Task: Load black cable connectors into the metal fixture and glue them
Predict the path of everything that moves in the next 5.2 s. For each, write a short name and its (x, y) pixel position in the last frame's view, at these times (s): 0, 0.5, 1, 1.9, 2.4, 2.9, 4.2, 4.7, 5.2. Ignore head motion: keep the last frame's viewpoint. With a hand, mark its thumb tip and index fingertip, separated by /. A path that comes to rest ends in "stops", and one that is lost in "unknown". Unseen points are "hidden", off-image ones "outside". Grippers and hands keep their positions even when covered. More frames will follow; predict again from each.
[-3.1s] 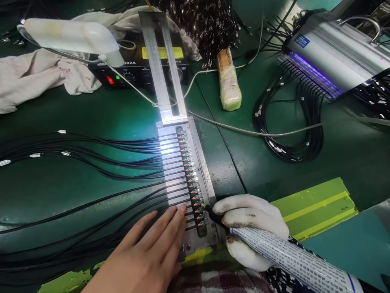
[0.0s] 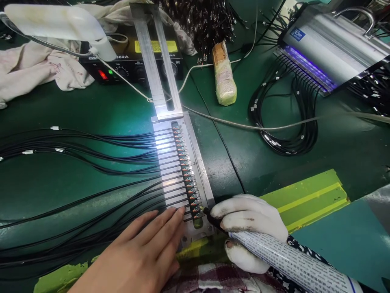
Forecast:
white glue dispenser syringe with black nozzle: (285, 258) (285, 259) (284, 257) (282, 254) (284, 258) (287, 261) (288, 268) (292, 274) (291, 273)
left hand: (183, 255)/(190, 232) (181, 255)/(191, 229) (178, 258)/(190, 228) (179, 260)/(190, 230) (180, 262)/(189, 230) (184, 259)/(191, 231) (182, 263)/(191, 231) (178, 259)/(191, 228) (183, 258)/(191, 230)
right hand: (230, 240)/(224, 234) (229, 240)/(223, 234) (228, 239)/(224, 235) (226, 235)/(221, 229) (228, 240)/(223, 233) (228, 245)/(224, 234) (229, 246)/(225, 240) (231, 253)/(227, 246) (231, 252)/(227, 245)

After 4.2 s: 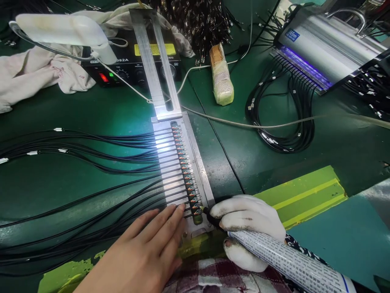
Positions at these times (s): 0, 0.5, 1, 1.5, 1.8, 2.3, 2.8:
left hand: (182, 257)/(191, 227) (179, 253)/(191, 223) (183, 252)/(191, 225) (181, 248)/(191, 225) (182, 250)/(191, 227) (181, 254)/(190, 227) (181, 254)/(190, 226)

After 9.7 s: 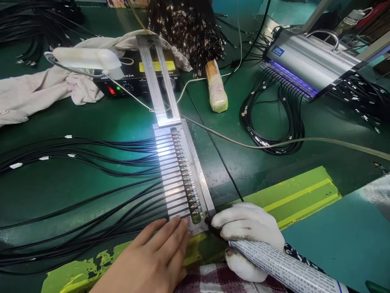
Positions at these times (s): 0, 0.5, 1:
white glue dispenser syringe with black nozzle: (283, 266) (281, 266) (342, 152)
left hand: (186, 260)/(194, 236) (182, 264)/(191, 236) (190, 168)/(200, 155)
right hand: (229, 250)/(223, 242) (225, 250)/(223, 241) (325, 141)/(293, 139)

